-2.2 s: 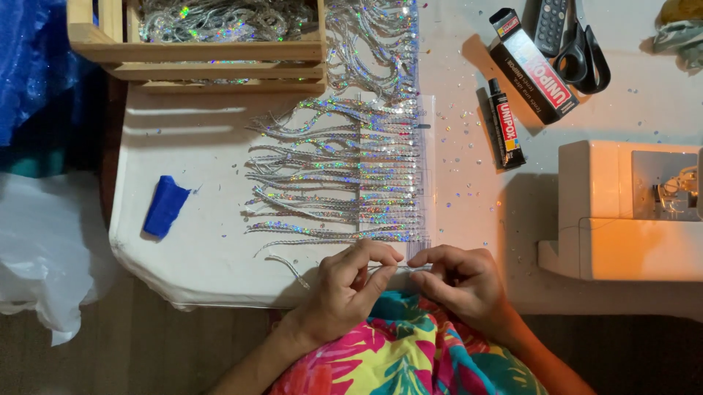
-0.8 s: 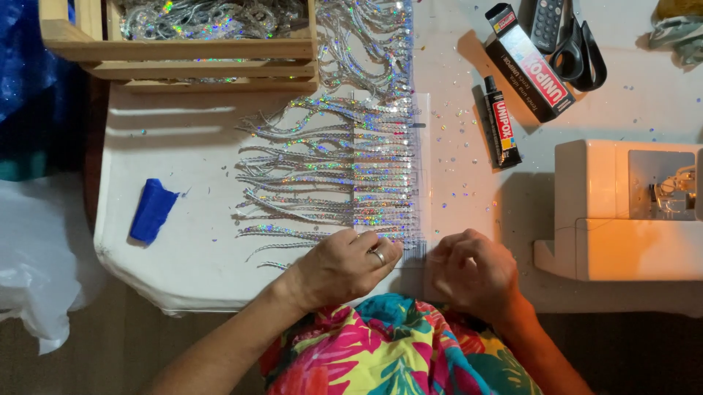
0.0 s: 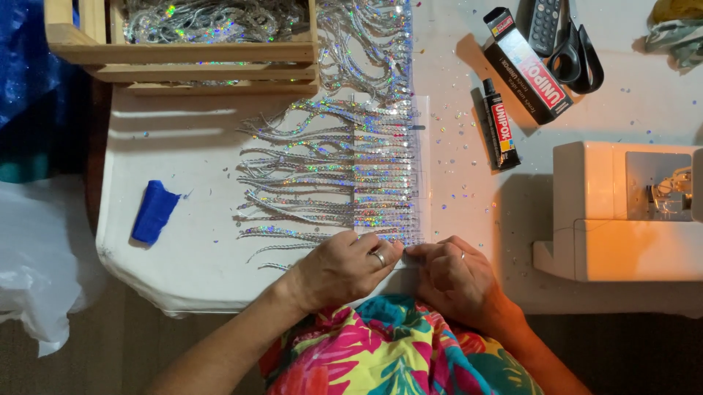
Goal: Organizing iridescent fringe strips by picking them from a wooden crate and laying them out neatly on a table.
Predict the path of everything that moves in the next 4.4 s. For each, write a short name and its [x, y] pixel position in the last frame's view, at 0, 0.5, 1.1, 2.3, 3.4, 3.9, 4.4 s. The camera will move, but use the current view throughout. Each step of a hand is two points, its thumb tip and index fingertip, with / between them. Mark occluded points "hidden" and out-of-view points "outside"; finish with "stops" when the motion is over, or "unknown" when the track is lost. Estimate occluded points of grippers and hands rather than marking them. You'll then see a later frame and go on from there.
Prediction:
iridescent silver sequin strip: [283, 267] [378, 249] [328, 246] stops
left hand: [389, 257]/[398, 245] [362, 253]/[370, 249] [242, 240]/[248, 234] [256, 38]/[275, 39] outside outside [63, 73]/[48, 53]
right hand: [413, 274]/[440, 284] [416, 272]/[434, 270] [417, 276]/[423, 261] [420, 273]/[440, 275] [420, 274]/[441, 277] [423, 275]/[441, 274] [425, 270]/[445, 272]

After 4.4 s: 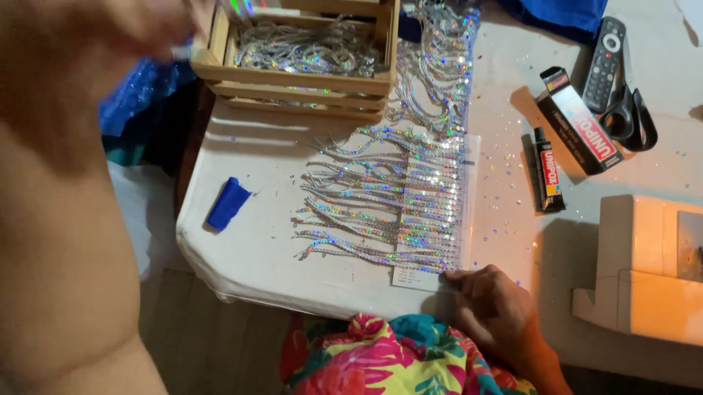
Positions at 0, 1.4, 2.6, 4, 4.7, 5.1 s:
iridescent silver sequin strip: [237, 9] [426, 287] [343, 273] stops
left hand: [227, 91]/[218, 76] [418, 295]/[419, 297] [434, 283]/[429, 282] stops
right hand: [457, 299]/[477, 303] [470, 307]/[475, 294] [457, 278]/[457, 283] [464, 277]/[466, 285] [473, 290]/[476, 307] [467, 286]/[469, 304]

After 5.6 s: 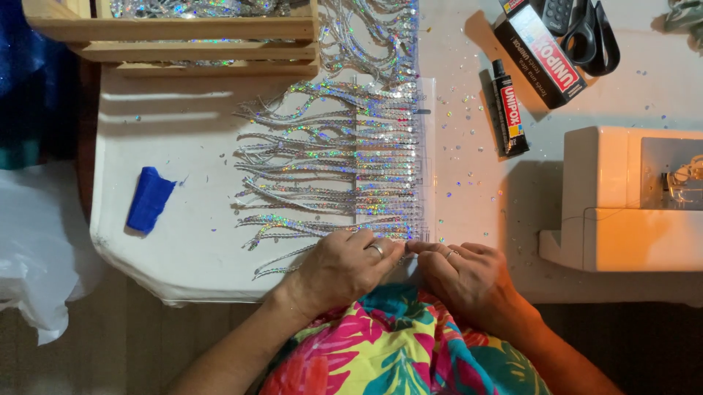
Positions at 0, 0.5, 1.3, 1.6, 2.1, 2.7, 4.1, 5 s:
iridescent silver sequin strip: [299, 256] [301, 255] [387, 258] [387, 266] [297, 252] [301, 249] stops
left hand: [394, 250]/[400, 244] [388, 252]/[400, 246] [375, 246]/[394, 242] [381, 262]/[385, 256] [385, 261]/[401, 249] [389, 259]/[403, 252] stops
right hand: [416, 268]/[431, 272] [469, 249]/[477, 254] [398, 268]/[404, 255] [409, 275]/[412, 266] [426, 252]/[426, 249] [448, 244]/[454, 239] [455, 231]/[457, 239] [433, 257]/[437, 271]

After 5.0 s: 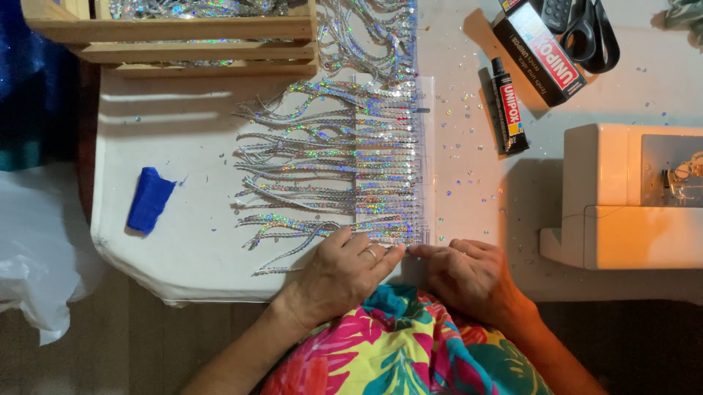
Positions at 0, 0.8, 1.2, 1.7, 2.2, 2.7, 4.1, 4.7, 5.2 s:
iridescent silver sequin strip: [302, 248] [325, 247] [324, 247] [361, 253] [362, 254] [367, 249] [325, 252] stops
left hand: [390, 259]/[398, 250] [274, 251]/[283, 237] [259, 241]/[258, 232] [354, 243]/[345, 249] [346, 251]/[341, 255] [356, 260]/[370, 254] outside [236, 15]/[248, 17] [247, 23]/[256, 21]
right hand: [430, 257]/[434, 272] [417, 268]/[426, 272] [413, 271]/[413, 261] [403, 274]/[390, 251] [402, 272]/[389, 251] [403, 274]/[389, 251] [410, 275]/[410, 249] [436, 256]/[419, 241] [435, 259]/[417, 248]

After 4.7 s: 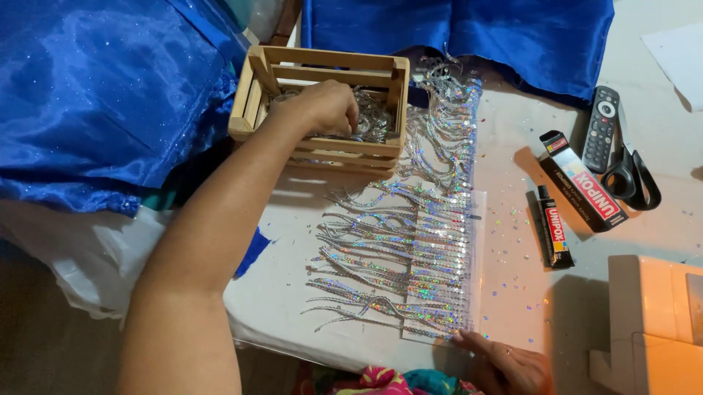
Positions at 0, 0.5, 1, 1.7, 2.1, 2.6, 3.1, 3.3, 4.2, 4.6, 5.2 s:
iridescent silver sequin strip: hidden hidden hidden [306, 81] [340, 310] [422, 355] [424, 362] [418, 365] [453, 379] [419, 356] [421, 353]
left hand: [347, 134]/[354, 135] [353, 140]/[359, 138] [359, 134]/[359, 131] [288, 63]/[288, 55] [343, 313]/[343, 296] [421, 367]/[419, 354] [422, 373]/[421, 360] [419, 376]/[419, 360] [455, 367]/[454, 381] [450, 362]/[451, 369] [447, 361]/[447, 369]
right hand: [481, 349]/[465, 330] [480, 353]/[463, 337] [475, 355]/[461, 338] [483, 359]/[462, 339] [486, 356]/[490, 340] [451, 380]/[450, 343] [447, 368]/[437, 363] [457, 369]/[457, 364] [466, 394]/[465, 380] [465, 378]/[463, 357] [475, 365]/[474, 364]

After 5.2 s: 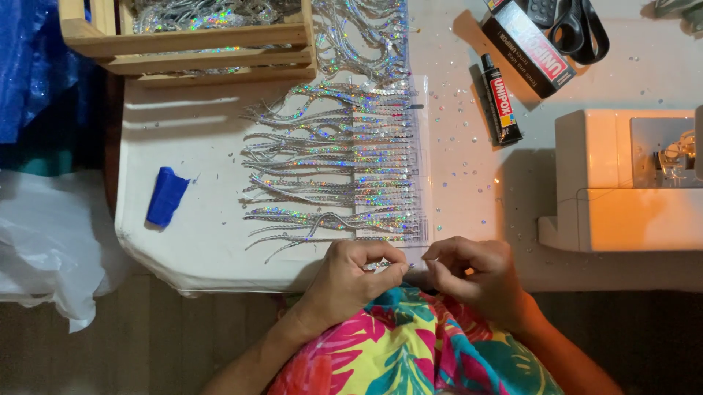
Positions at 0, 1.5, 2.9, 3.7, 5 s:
iridescent silver sequin strip: [378, 264] [394, 244] [390, 237] [337, 264] [337, 264]
left hand: [403, 266]/[405, 273] [393, 249]/[397, 253] [387, 248]/[397, 241] [234, 221]/[237, 209] [318, 271]/[319, 251]
right hand: [432, 263]/[431, 262] [418, 245]/[422, 247] [414, 251]/[432, 268] [419, 268]/[422, 268] [426, 271]/[422, 270]

